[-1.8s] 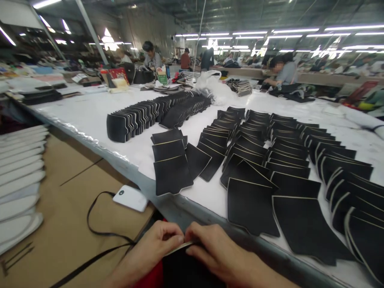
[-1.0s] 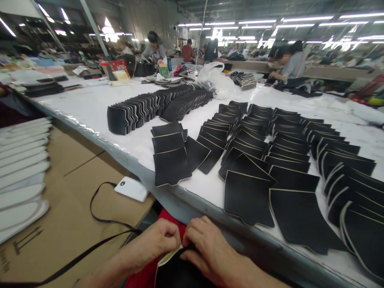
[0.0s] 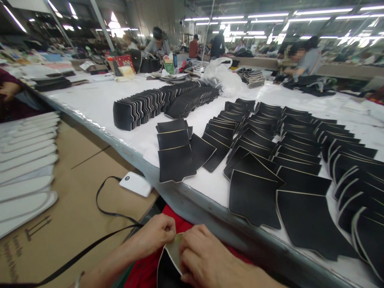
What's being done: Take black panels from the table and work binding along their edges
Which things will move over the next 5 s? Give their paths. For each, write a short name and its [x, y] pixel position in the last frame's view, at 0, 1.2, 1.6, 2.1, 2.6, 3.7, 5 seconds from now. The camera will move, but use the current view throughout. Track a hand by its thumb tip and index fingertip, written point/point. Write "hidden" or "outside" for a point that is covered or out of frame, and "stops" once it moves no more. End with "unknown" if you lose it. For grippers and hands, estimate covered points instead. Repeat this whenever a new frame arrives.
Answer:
black panel with pale edge: [171, 270] [189, 269] [193, 265] [195, 266] [200, 265] [198, 264] [171, 195]
left hand: [171, 233]/[169, 238] [180, 241]/[185, 252] [188, 243]/[191, 255] [190, 243]/[195, 252] [200, 244]/[201, 253] [182, 239]/[181, 251] [151, 173]/[152, 192]
right hand: [182, 270]/[185, 268] [188, 238]/[191, 241] [195, 242]/[198, 240] [198, 248]/[200, 246] [205, 247]/[209, 243] [208, 237]/[213, 248] [184, 203]/[166, 190]

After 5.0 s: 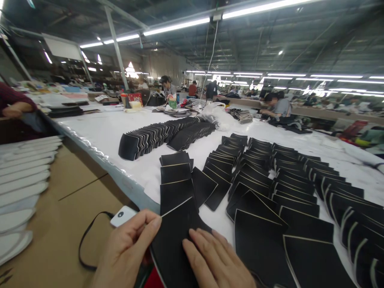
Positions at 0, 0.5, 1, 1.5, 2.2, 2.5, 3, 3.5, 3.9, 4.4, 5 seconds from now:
black panel with pale edge: [176, 242] [190, 132] [183, 138] [179, 142] stops
black panel with pale edge: [176, 194] [182, 204] hidden hidden [197, 286] outside outside outside outside outside outside
left hand: [162, 219]/[158, 240] [170, 201]/[158, 184] unknown
right hand: [193, 257]/[175, 240] [192, 125]/[198, 122] unknown

